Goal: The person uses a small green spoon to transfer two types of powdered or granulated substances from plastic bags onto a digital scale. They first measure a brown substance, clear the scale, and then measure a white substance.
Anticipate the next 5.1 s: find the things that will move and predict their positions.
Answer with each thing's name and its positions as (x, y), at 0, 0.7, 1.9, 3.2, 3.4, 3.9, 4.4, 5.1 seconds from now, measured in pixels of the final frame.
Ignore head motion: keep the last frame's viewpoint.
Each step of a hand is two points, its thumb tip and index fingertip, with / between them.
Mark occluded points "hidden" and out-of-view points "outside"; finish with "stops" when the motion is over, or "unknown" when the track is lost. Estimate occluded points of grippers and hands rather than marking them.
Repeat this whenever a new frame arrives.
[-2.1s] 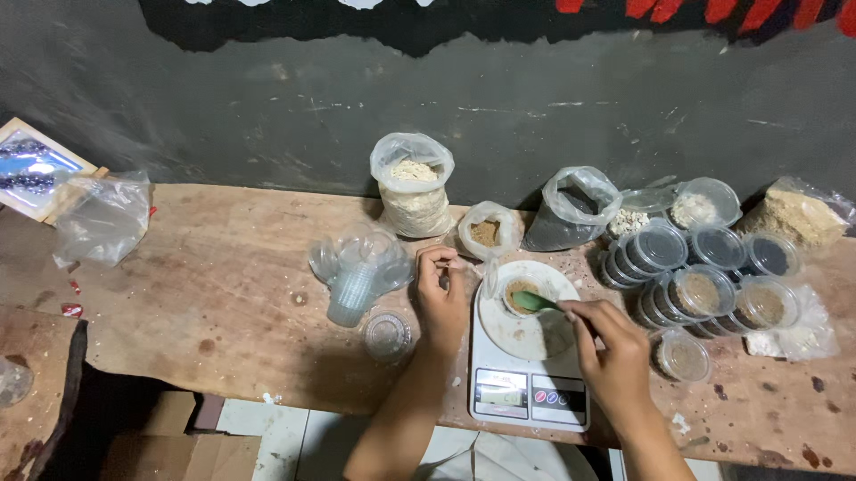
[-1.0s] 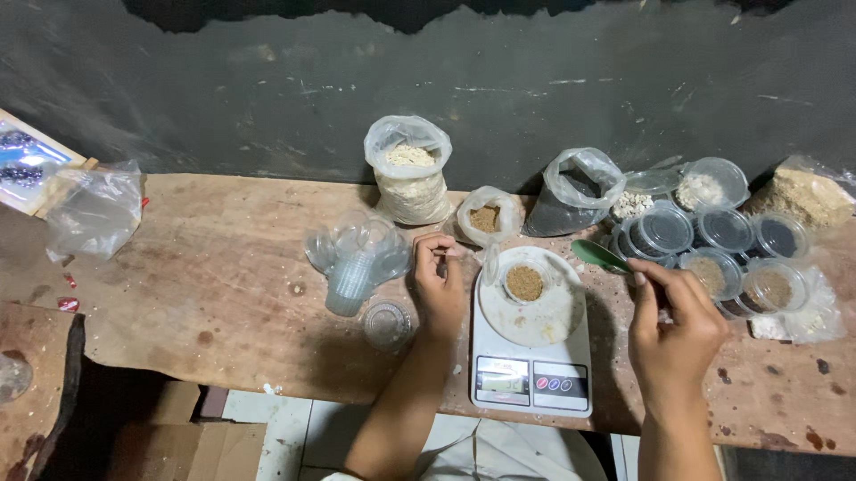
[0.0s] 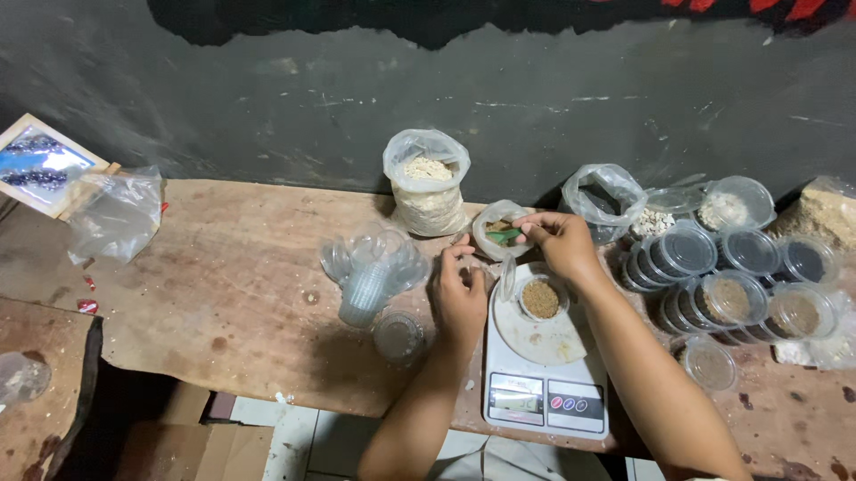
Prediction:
small green plastic spoon: (510, 234) (524, 234) (556, 302) (564, 300) (559, 305) (575, 303) (577, 302) (531, 221)
right hand: (523, 227)/(515, 221) (558, 230)/(551, 222) (598, 319)/(584, 309) (598, 307)/(584, 303) (597, 309)/(585, 307) (619, 307)/(610, 300) (623, 305)/(614, 296) (554, 234)/(546, 227)

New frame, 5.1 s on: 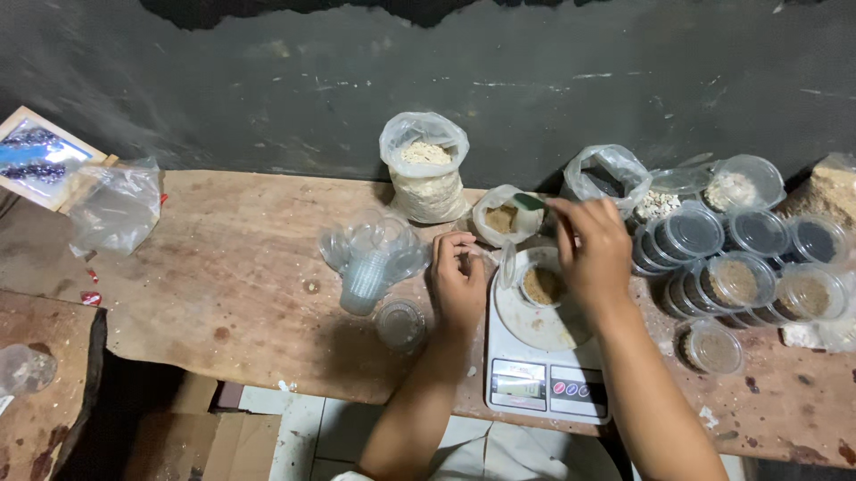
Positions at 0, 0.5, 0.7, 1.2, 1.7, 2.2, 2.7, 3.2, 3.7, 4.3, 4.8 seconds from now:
small green plastic spoon: (534, 203) (557, 290) (570, 279) (591, 266) (654, 259) (574, 227) (512, 212) stops
left hand: (469, 257)/(470, 246) (471, 255)/(473, 244) (471, 256)/(474, 245) (468, 254)/(472, 240) (467, 256)/(471, 240) (471, 255)/(473, 245) (484, 251)/(492, 246) (531, 287)/(536, 276) (534, 283)/(542, 272) (532, 274)/(539, 270) (534, 275)/(541, 271)
right hand: (557, 216)/(548, 208) (601, 288)/(590, 283) (612, 281)/(603, 278) (635, 281)/(624, 268) (717, 277)/(702, 265) (614, 229)/(600, 225) (579, 225)/(582, 194) (564, 317)/(554, 284) (554, 328)/(551, 292) (540, 329)/(539, 281) (536, 318)/(540, 281)

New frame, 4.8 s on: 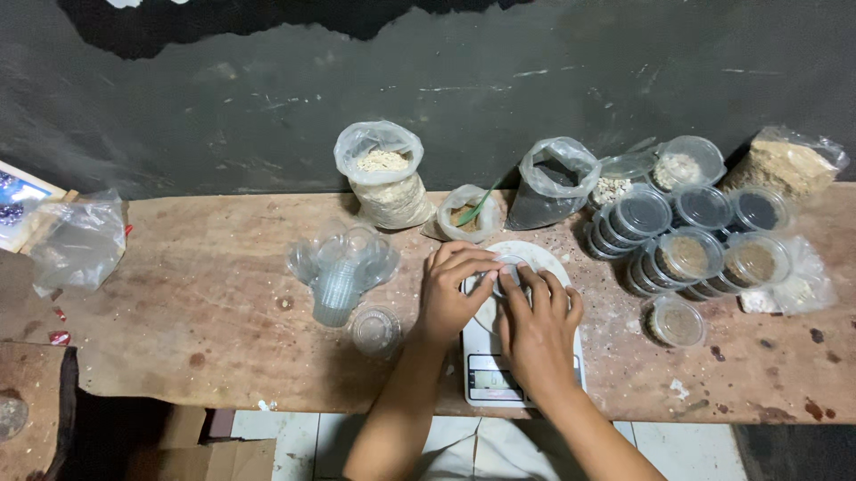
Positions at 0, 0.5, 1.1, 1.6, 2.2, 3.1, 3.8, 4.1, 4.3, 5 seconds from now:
small clear plastic cup with hinged lid: (510, 279) (555, 306) (692, 319) stops
small clear plastic cup with hinged lid: hidden hidden hidden hidden (359, 253) (395, 253) (517, 297) (515, 303) (516, 312) (491, 279)
left hand: (496, 270)/(502, 265) (468, 261)/(481, 256) (466, 263)/(475, 256) (349, 348)/(335, 328) (349, 285)/(300, 262) (347, 289)/(298, 266) (503, 341)/(473, 262) (496, 331)/(469, 252) (488, 311)/(477, 258) (436, 275)/(452, 259)
right hand: (504, 311)/(503, 275) (547, 317)/(557, 297) (676, 336)/(701, 330) (508, 324)/(510, 306) (358, 243)/(357, 238) (406, 264)/(403, 257) (527, 326)/(524, 312) (547, 267)/(544, 243) (506, 223)/(512, 216) (480, 200)/(483, 207)

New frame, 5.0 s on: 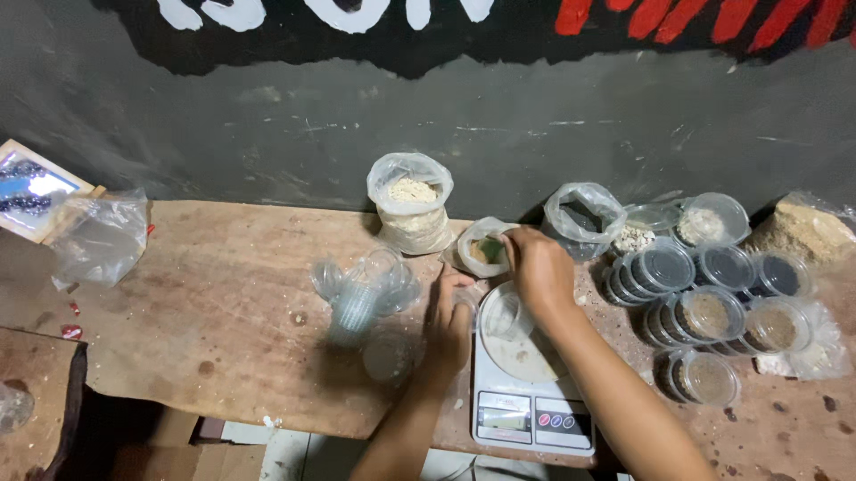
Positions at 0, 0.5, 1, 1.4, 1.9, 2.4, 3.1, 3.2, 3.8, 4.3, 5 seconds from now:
small green plastic spoon: (494, 247) (491, 252) (489, 251) (500, 252) (524, 253) (556, 304) (565, 286) (553, 272) (491, 244) (490, 254) (510, 255)
small clear plastic cup with hinged lid: (504, 315) (502, 312) (503, 313) (508, 322) (512, 328) (524, 327) stops
left hand: (452, 308)/(469, 293) (456, 306)/(463, 285) (457, 307)/(469, 284) (462, 308)/(469, 301) (480, 331)/(489, 313) (496, 327)/(498, 301) (481, 313)/(485, 284) (464, 305)/(473, 279) (469, 282)/(450, 241) (468, 280)/(452, 243) (458, 300)/(444, 250)
right hand: (502, 238)/(504, 244) (507, 238)/(503, 239) (498, 240)/(494, 240) (520, 240)/(512, 244) (557, 245)/(548, 243) (588, 294)/(586, 292) (595, 296)/(590, 295) (584, 276)/(580, 275) (502, 245)/(502, 248) (506, 241)/(502, 245) (537, 246)/(531, 244)

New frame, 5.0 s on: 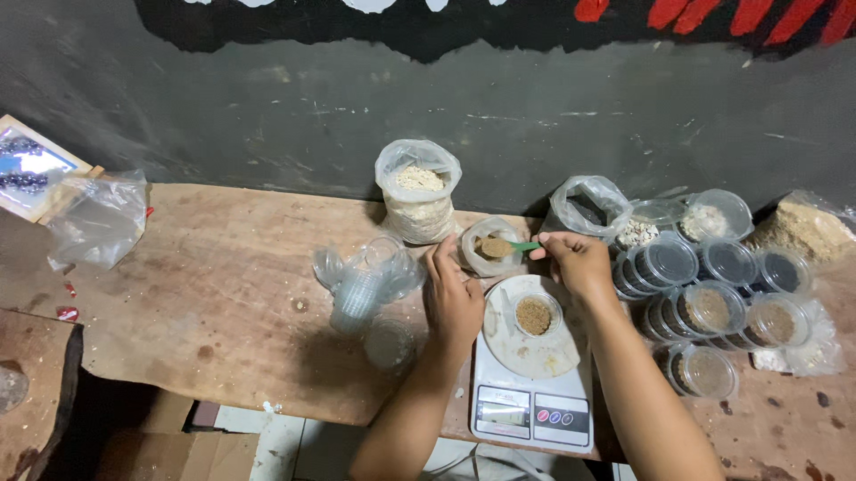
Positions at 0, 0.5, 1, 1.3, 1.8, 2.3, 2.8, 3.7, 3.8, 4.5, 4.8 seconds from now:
small green plastic spoon: (516, 247) (555, 268) (565, 303) (554, 312) (552, 311) (539, 264) (489, 247) (527, 250) (537, 257) (561, 312) (557, 313)
right hand: (544, 238)/(538, 237) (588, 263)/(581, 261) (591, 307)/(584, 301) (575, 323)/(575, 309) (573, 318)/(570, 308) (565, 261)/(561, 261) (503, 238)/(497, 239) (562, 247)/(556, 245) (573, 254)/(565, 250) (591, 330)/(590, 316) (590, 313)/(586, 311)

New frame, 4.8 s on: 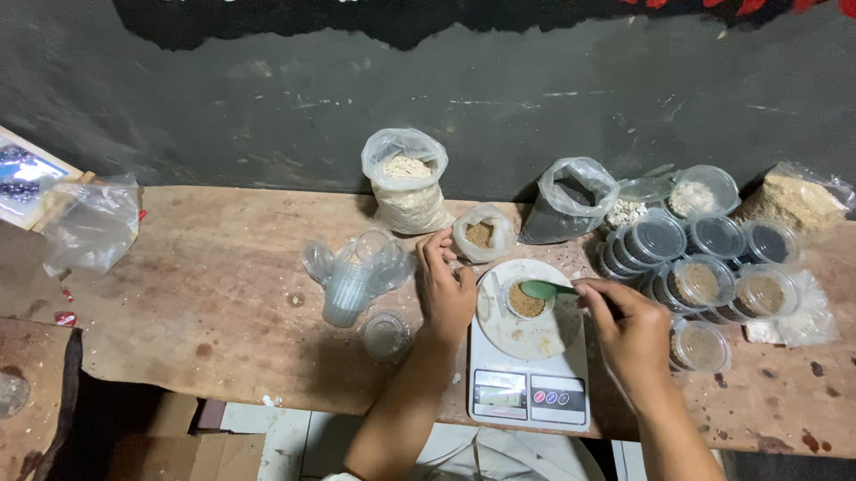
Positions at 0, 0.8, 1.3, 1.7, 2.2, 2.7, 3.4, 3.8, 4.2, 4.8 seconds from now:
small green plastic spoon: (548, 290) (485, 233) (485, 236) (497, 235) (552, 253) (553, 291) (582, 281) (594, 267) (591, 276) (489, 232)
right hand: (580, 289)/(576, 287) (500, 217)/(495, 219) (498, 223)/(490, 227) (524, 223)/(519, 223) (591, 244)/(585, 242) (584, 287)/(579, 285) (622, 283)/(621, 273) (640, 266)/(636, 258) (636, 276)/(630, 270) (511, 230)/(504, 233)

